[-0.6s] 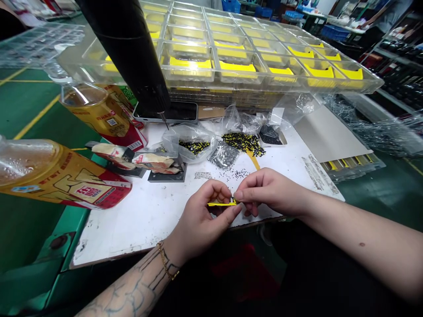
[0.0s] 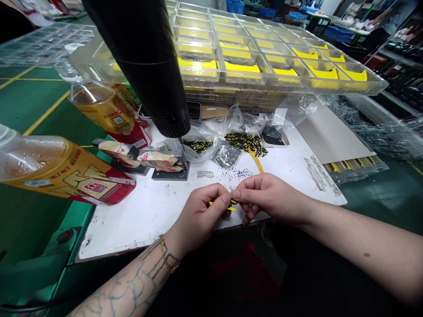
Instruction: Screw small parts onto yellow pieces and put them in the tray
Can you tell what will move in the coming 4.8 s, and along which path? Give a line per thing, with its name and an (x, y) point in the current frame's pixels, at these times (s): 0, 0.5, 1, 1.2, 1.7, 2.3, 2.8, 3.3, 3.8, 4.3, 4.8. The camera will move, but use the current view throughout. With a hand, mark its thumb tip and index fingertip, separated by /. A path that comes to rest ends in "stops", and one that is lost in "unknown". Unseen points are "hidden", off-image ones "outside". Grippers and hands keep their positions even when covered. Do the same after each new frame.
yellow plastic piece: (223, 205) (218, 201) (217, 199) (218, 199) (221, 200) (223, 202) (226, 203) (226, 202) (225, 201) stops
left hand: (231, 195)/(228, 211) (225, 188)/(223, 205) (225, 188)/(223, 201) (225, 188)/(223, 202) (226, 188)/(224, 203) (238, 207)/(230, 199) (238, 204)/(232, 198) (239, 204)/(230, 196) (239, 203)/(229, 198) (238, 200)/(229, 196) (236, 199)/(229, 196)
right hand: (229, 197)/(238, 206) (234, 200)/(230, 201) (237, 202)/(228, 208) (238, 203)/(226, 209) (237, 198)/(232, 200) (231, 192)/(240, 200) (232, 190)/(245, 201) (233, 196)/(242, 201) (234, 193)/(240, 200) (234, 191)/(237, 198) (233, 193)/(236, 199)

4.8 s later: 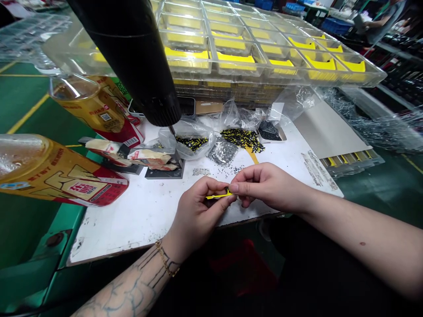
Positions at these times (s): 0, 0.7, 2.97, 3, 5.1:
yellow plastic piece: (219, 195) (222, 198) (208, 198) (207, 198) (216, 196)
black electric screwdriver: (129, 55) (129, 55) outside outside hidden
left hand: (233, 196)/(225, 193) (236, 202)/(231, 196) (228, 193)/(223, 188) (229, 193)/(223, 189) (232, 196)/(223, 178)
right hand: (229, 191)/(232, 197) (234, 192)/(240, 200) unknown

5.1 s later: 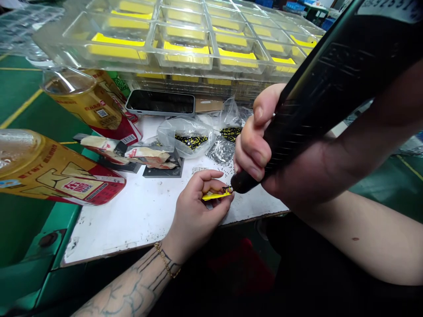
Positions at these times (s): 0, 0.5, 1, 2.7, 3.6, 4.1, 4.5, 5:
left hand: (232, 196)/(223, 177) (234, 198)/(223, 178) (236, 197)/(233, 183) (237, 202)/(227, 187) (235, 197)/(233, 191) (235, 197)/(233, 190) (231, 193)/(229, 185) (226, 191)/(228, 184)

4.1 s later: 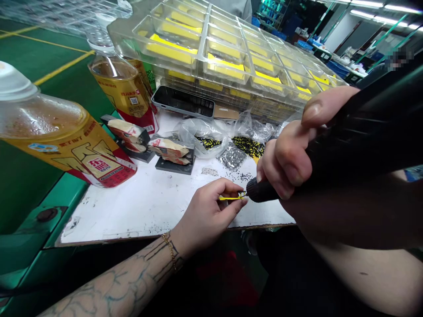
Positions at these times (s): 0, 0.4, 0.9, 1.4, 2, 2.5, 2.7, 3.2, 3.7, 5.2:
black electric screwdriver: (357, 130) hidden hidden hidden hidden hidden hidden (366, 58) (366, 61) (411, 94)
left hand: (246, 200)/(243, 194) (243, 196)/(239, 188) (238, 193)/(239, 187) (239, 194)/(241, 186) (239, 194)/(241, 187) (239, 193)/(239, 184) (240, 195)/(239, 183) (241, 196)/(238, 187) (241, 194)/(242, 190) (241, 196)/(242, 188)

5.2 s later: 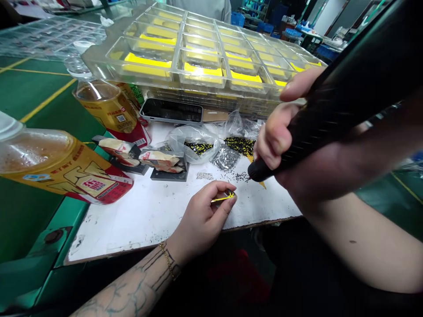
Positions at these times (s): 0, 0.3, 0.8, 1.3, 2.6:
yellow plastic piece: (222, 198) (213, 192) (209, 191) (218, 194) (215, 196)
black electric screwdriver: (347, 95) (299, 95) (269, 101) (321, 97) (306, 88)
left hand: (233, 198)/(234, 190) (225, 189)/(223, 183) (222, 186)/(219, 180) (237, 202)/(227, 177) (228, 194)/(223, 181)

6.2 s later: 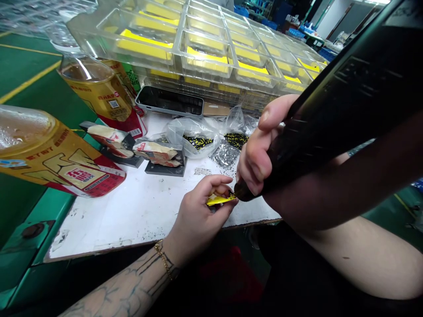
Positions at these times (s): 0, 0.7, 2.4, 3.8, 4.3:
yellow plastic piece: (220, 200) (218, 198) (226, 198) (224, 192) (223, 192)
black electric screwdriver: (340, 101) (355, 106) hidden hidden hidden
left hand: (233, 199)/(231, 184) (238, 203)/(229, 179) (237, 198)/(240, 195) (237, 193)/(239, 185) (236, 192)/(238, 185)
right hand: (323, 111)/(288, 127) (317, 105)/(286, 124) unknown

